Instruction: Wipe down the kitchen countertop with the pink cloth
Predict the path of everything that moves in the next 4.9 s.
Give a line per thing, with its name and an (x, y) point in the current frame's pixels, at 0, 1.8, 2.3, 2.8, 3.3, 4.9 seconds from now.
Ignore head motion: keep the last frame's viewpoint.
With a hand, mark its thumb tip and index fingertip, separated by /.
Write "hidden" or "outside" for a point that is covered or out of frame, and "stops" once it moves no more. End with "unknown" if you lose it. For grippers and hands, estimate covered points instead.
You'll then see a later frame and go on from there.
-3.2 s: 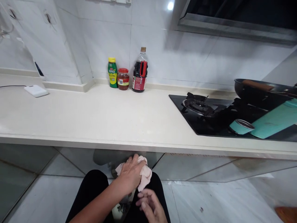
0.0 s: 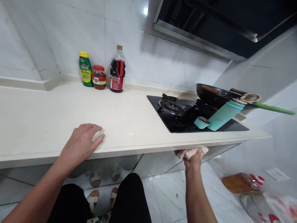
pink cloth with purple stripe: (192, 153) hidden (140, 163) (98, 169) (58, 180) (154, 167)
left hand: (102, 136)/(101, 131) (102, 133)/(101, 132) (102, 138)/(104, 134) (45, 141)/(49, 138) (42, 140)/(45, 140) (42, 138)/(46, 136)

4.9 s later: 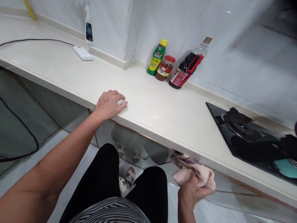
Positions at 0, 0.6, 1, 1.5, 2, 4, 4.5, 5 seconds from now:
pink cloth with purple stripe: (194, 172) (139, 167) (200, 143) (191, 140) (171, 131) (197, 135) (201, 125) (205, 131)
right hand: (185, 171)/(195, 168) (147, 166)/(146, 160) (220, 130)/(211, 122) (210, 139)/(210, 131) (169, 135)/(171, 129) (243, 140)/(236, 133) (236, 120)/(231, 119) (234, 132)/(235, 128)

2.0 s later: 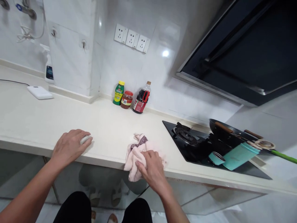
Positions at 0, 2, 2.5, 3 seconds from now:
pink cloth with purple stripe: (141, 157) (164, 152) (162, 144) (166, 149)
right hand: (140, 162)/(140, 154) (190, 149)/(185, 144) (180, 136)/(178, 135) (182, 145)/(182, 142)

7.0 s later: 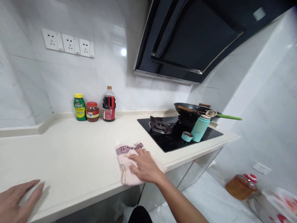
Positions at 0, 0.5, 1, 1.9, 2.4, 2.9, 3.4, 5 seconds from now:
pink cloth with purple stripe: (133, 164) (151, 157) (132, 132) (126, 161) (122, 168) (72, 202) (155, 165) (180, 157)
right hand: (131, 168)/(129, 159) (151, 161)/(149, 153) (128, 133)/(132, 128) (127, 165)/(124, 155) (119, 176)/(119, 163) (71, 213)/(63, 207) (161, 176)/(161, 169) (184, 162)/(183, 156)

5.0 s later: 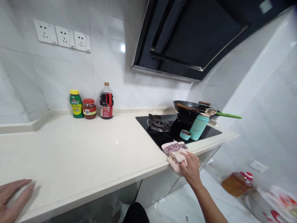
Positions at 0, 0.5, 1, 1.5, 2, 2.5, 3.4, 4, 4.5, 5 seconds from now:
pink cloth with purple stripe: (177, 155) (191, 157) (157, 177) outside (100, 200) (117, 174) (95, 189) (139, 171) outside outside
right hand: (181, 161)/(180, 154) (194, 151)/(197, 153) (162, 169)/(167, 167) outside/(91, 197) unknown

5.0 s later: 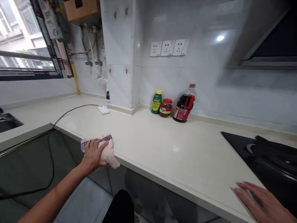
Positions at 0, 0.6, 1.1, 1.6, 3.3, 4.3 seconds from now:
pink cloth with purple stripe: (102, 151) (179, 180) (213, 200) (205, 187) (196, 127) (135, 118)
left hand: (103, 160)/(108, 143) (197, 213)/(203, 178) outside/(246, 195) (176, 163)/(173, 149) (155, 143)/(156, 136) (149, 121)/(149, 126)
right hand: (238, 193)/(238, 186) (250, 187)/(237, 182) (285, 205)/(266, 193) (229, 194)/(222, 186) (188, 124)/(192, 123) (130, 120)/(131, 116)

